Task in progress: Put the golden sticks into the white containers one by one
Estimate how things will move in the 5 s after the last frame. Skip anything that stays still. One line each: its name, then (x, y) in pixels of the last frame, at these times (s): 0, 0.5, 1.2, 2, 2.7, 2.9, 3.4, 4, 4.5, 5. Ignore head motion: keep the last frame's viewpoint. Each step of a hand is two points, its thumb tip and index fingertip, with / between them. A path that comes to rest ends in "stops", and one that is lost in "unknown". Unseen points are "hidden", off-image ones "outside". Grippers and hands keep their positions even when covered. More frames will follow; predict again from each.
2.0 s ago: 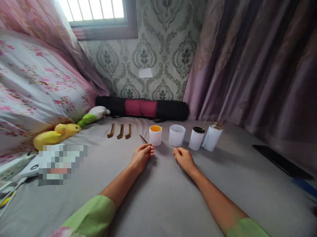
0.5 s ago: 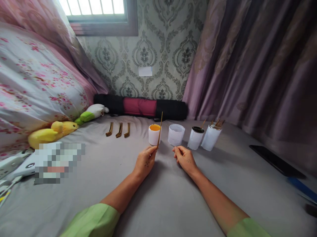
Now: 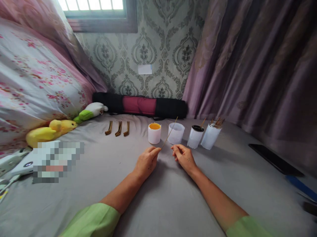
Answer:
golden stick: (169, 134) (173, 140) (173, 148) (177, 145) (177, 144) (177, 144) (178, 145) (177, 146) (175, 148) (174, 148)
right hand: (174, 146)/(171, 149) (172, 147)/(169, 147) (173, 146)/(169, 148) (173, 146)/(170, 146) (174, 145)/(171, 146) (174, 145)/(171, 147) (175, 145)/(171, 148) (177, 144)/(174, 147) (185, 141)/(179, 144) (189, 140)/(182, 143)

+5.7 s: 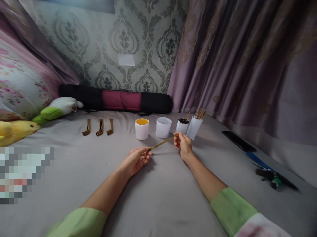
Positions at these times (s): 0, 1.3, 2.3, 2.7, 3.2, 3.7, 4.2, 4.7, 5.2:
golden stick: (164, 142) (173, 139) (201, 117) (202, 115) (199, 115) (193, 116) (191, 117) (189, 118) (188, 119)
right hand: (179, 132)/(175, 135) (189, 129)/(187, 132) (221, 107)/(218, 109) (222, 104)/(218, 107) (214, 101)/(211, 105) (201, 103)/(200, 107) (196, 106)/(194, 110) (193, 110)/(191, 113) (192, 112)/(189, 115)

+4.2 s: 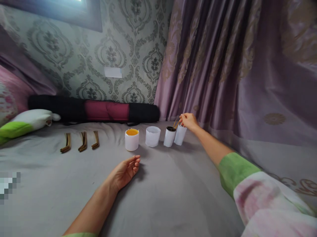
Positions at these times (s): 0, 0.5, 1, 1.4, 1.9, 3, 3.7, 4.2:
right hand: (180, 115)/(179, 118) (178, 118)/(177, 121) (177, 120)/(175, 123) (176, 121)/(175, 124) (173, 121)/(173, 126) (171, 122)/(171, 125) (173, 120)/(173, 124) (177, 115)/(176, 118)

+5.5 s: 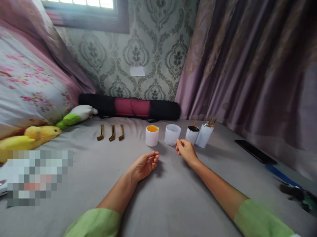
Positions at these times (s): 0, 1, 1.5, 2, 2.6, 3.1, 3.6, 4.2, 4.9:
left hand: (157, 154)/(158, 154) (152, 149)/(152, 148) (138, 142)/(136, 142) (126, 139)/(125, 139) (120, 136)/(121, 135) (122, 135)/(122, 135) stops
right hand: (177, 140)/(175, 145) (173, 146)/(171, 151) stops

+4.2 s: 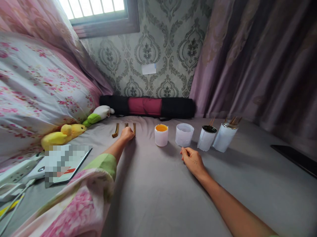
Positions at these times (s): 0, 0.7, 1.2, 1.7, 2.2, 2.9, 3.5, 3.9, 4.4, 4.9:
golden stick: hidden hidden hidden (134, 129) (135, 129) (136, 130) (139, 133) (145, 134) (146, 135) (150, 130)

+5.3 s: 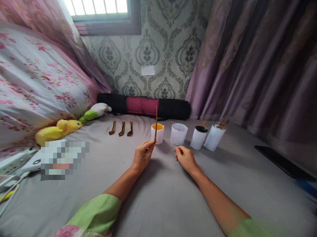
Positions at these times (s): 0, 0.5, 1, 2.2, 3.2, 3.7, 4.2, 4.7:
golden stick: (156, 126) (168, 130) (175, 139) (179, 146) (181, 145) (186, 146) stops
left hand: (156, 146)/(159, 143) (158, 150)/(162, 146) (160, 153)/(165, 149) (161, 154)/(164, 154) (166, 156)/(170, 155) (175, 158)/(174, 158) stops
right hand: (176, 148)/(174, 151) (177, 148)/(174, 150) (171, 150)/(170, 147) (174, 147)/(171, 148) (178, 144)/(175, 148) (182, 145)/(180, 149) (183, 146)/(179, 150) (191, 137)/(187, 142)

